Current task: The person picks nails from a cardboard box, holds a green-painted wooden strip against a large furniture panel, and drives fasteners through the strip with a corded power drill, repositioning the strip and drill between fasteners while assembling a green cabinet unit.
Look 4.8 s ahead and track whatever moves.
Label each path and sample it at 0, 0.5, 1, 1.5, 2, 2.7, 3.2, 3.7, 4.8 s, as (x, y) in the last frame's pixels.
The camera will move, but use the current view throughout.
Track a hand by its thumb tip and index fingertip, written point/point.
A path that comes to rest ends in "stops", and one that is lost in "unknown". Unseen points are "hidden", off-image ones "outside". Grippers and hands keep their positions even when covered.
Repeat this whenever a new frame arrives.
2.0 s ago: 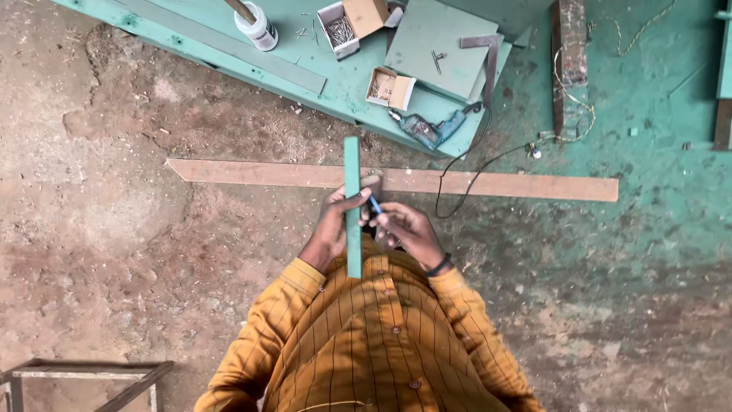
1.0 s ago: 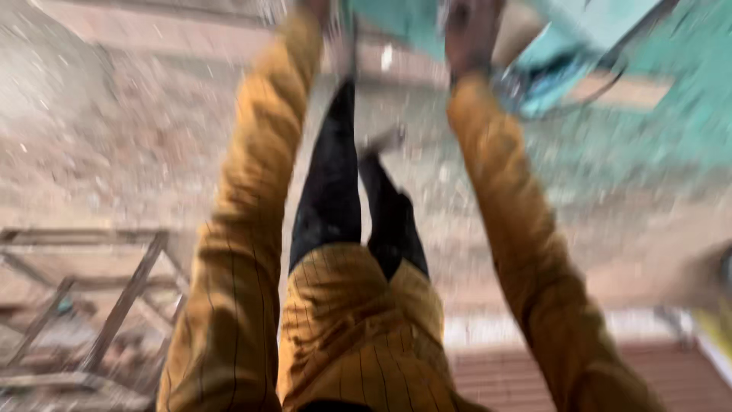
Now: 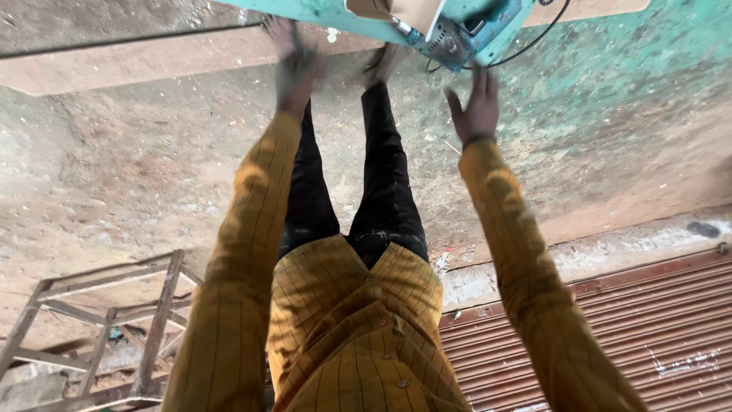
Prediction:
teal corded power drill: (463, 39) (457, 26) (447, 35) (452, 167) (470, 232) (439, 263) (453, 295) (471, 296) (516, 408)
left hand: (315, 38)/(322, 45) outside (282, 13)/(300, 10) (504, 123)/(480, 136) (535, 228)/(527, 211) (497, 277)/(482, 262) (525, 316)/(511, 293) (535, 316)/(526, 292) outside
right hand: (440, 85)/(473, 51) (411, 51)/outside (409, 56)/outside (497, 138)/(496, 123) (594, 250)/(612, 250) (553, 343)/(572, 350) (574, 404)/(586, 404) (583, 358)/(593, 361) outside

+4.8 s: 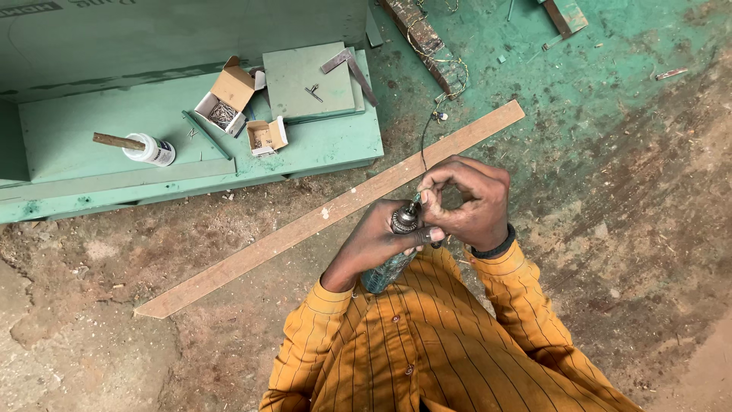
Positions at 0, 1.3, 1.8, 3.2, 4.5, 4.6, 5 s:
teal corded power drill: (392, 252) (380, 212) (393, 182) (375, 192) (445, 183) (437, 184) (373, 167)
left hand: (440, 239)/(430, 238) (373, 191)/(366, 204) (353, 145)/(355, 157) (326, 142)/(326, 138) (365, 189)/(367, 182) (367, 194)/(368, 190) (363, 162)/(360, 180)
right hand: (420, 192)/(429, 185) (439, 163)/(444, 166) (416, 224)/(413, 175) (404, 197)/(406, 170) (456, 209)/(456, 200) (448, 211)/(447, 193) (403, 182)/(403, 158)

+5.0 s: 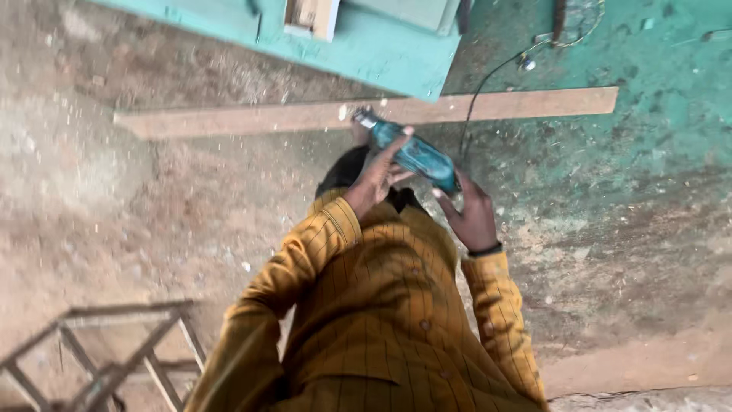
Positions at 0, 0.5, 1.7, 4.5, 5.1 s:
teal corded power drill: (414, 154) (388, 73) (353, 51) stops
left hand: (406, 137)/(394, 138) (377, 17)/(388, 35) (455, 77)/(447, 76) unknown
right hand: (437, 192)/(453, 163) (455, 295)/(461, 296) (585, 277)/(579, 275) outside outside

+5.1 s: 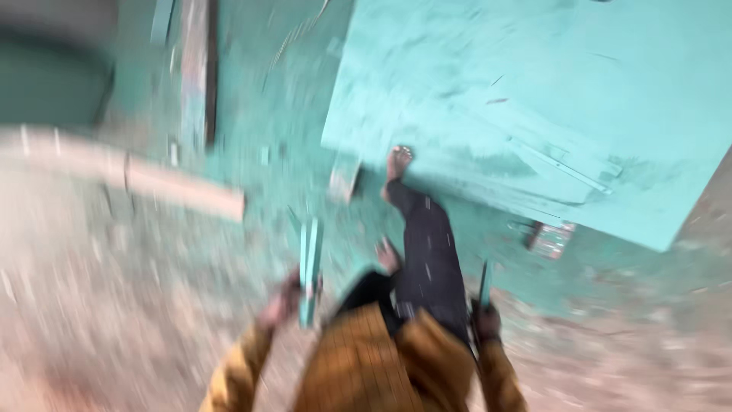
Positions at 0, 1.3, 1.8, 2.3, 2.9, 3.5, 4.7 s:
bunch of green wooden strips: (310, 269) hidden hidden hidden outside outside outside
green wooden strip: (484, 291) hidden hidden hidden outside outside outside
left hand: (325, 280)/(324, 254) (312, 289)/(319, 293) (119, 346)/(134, 335) unknown

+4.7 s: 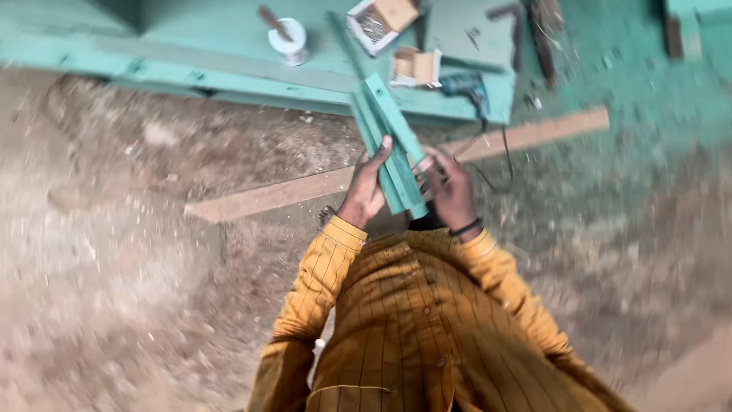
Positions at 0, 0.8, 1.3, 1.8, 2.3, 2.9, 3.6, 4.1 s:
bunch of green wooden strips: (381, 154) (424, 117) (378, 98) (331, 53) (329, 18) stops
green wooden strip: (397, 128) (439, 107) (420, 105) (446, 103) (424, 75) (308, 115) (293, 88) (284, 101)
flat wooden glue spreader: (274, 23) (274, 23) (274, 23) (274, 23) (274, 23) (274, 23) (307, 13) (324, 53)
left hand: (388, 141)/(399, 124) (433, 123)/(428, 117) (381, 94)/(377, 97) (346, 60)/(337, 53) (391, 58)/(399, 55) (303, 113)/(302, 109) (285, 87)/(287, 87) (274, 100)/(277, 98)
right hand: (426, 164)/(423, 147) (458, 141)/(446, 139) (460, 120)/(448, 118) (479, 123)/(468, 124) (451, 94)/(444, 103) (330, 38)/(331, 41) (315, 5)/outside (338, 56)/(339, 58)

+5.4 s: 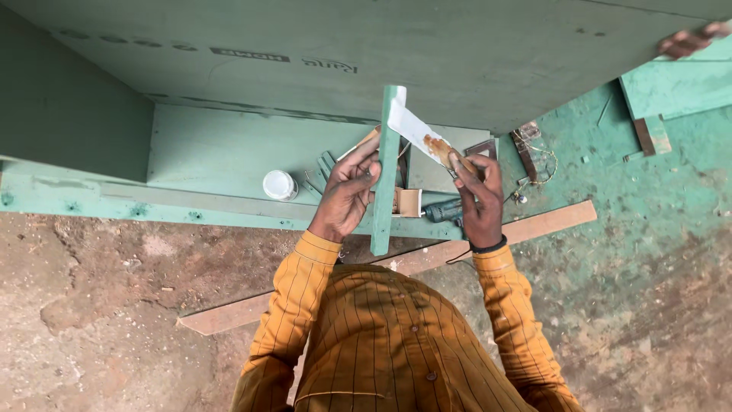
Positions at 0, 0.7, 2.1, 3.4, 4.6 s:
green wooden strip: (388, 169) (414, 175) (387, 110) (371, 122) (342, 229)
flat wooden glue spreader: (432, 142) (469, 144) (420, 208) (425, 241) (356, 137)
left hand: (377, 171)/(382, 134) (404, 178)/(414, 142) (376, 129)/(374, 88) (362, 110)/(361, 79) (335, 229)/(329, 198)
right hand: (458, 182)/(454, 160) (511, 189)/(504, 168) (466, 230)/(455, 215) (467, 241)/(455, 237) (405, 170)/(393, 150)

